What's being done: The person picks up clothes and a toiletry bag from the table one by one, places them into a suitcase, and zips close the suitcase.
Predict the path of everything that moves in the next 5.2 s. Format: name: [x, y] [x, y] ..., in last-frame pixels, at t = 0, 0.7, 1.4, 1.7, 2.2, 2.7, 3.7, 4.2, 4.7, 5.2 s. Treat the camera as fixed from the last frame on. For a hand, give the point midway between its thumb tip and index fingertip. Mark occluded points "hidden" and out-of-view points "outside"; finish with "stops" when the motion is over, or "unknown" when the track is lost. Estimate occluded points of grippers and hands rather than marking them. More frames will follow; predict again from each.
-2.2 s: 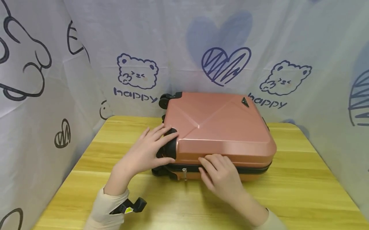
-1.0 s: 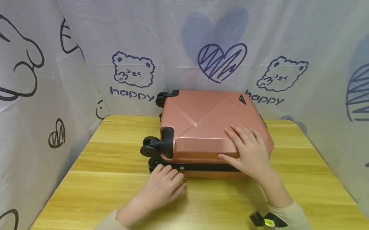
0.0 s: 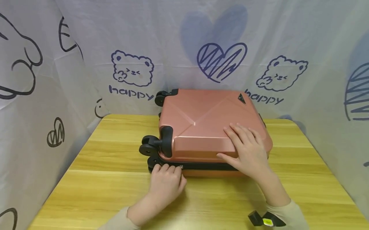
left hand: [179, 169] [169, 171] [158, 169] [155, 167] [154, 165] [154, 164] [153, 164] [148, 157] [148, 145] [146, 127]

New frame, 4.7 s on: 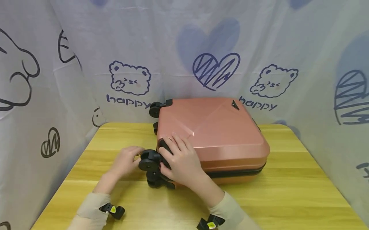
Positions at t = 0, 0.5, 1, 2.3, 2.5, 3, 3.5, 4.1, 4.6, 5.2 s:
pink hard-shell suitcase: [209, 138] [206, 141] [203, 144] [212, 144] [213, 143] [213, 142] stops
left hand: [146, 152] [144, 134] [154, 134] [183, 143] [189, 142] [188, 140] unknown
right hand: [161, 153] [177, 171] [201, 180] [249, 158] [248, 154] [233, 150] [232, 149] [225, 182] [230, 188] [233, 185]

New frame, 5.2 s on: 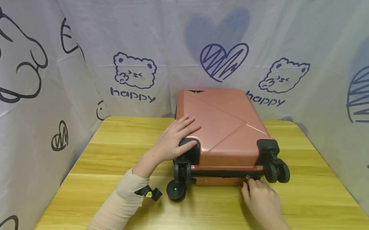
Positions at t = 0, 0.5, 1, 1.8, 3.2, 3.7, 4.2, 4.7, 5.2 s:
right hand: [242, 182] [245, 182] [243, 181] [242, 182] [232, 179] [211, 179] [214, 180] [209, 179] [213, 179]

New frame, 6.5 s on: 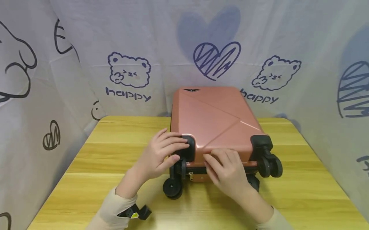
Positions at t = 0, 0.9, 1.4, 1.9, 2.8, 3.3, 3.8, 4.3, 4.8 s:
left hand: [184, 148] [213, 197] [194, 187] [191, 178] [188, 175] [189, 178] [194, 180] [190, 179] [191, 178]
right hand: [203, 155] [220, 143] [220, 143] unknown

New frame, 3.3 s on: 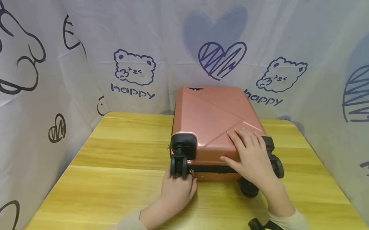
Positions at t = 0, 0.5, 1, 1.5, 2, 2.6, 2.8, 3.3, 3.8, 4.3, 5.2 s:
left hand: [190, 177] [194, 178] [191, 177] [192, 176] [191, 177] [188, 173] [185, 175] [182, 175] [181, 176] [182, 175] [162, 167]

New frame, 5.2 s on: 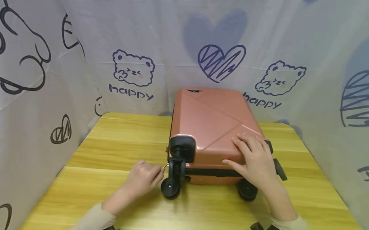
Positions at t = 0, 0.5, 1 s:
left hand: [160, 169] [159, 167] [159, 151]

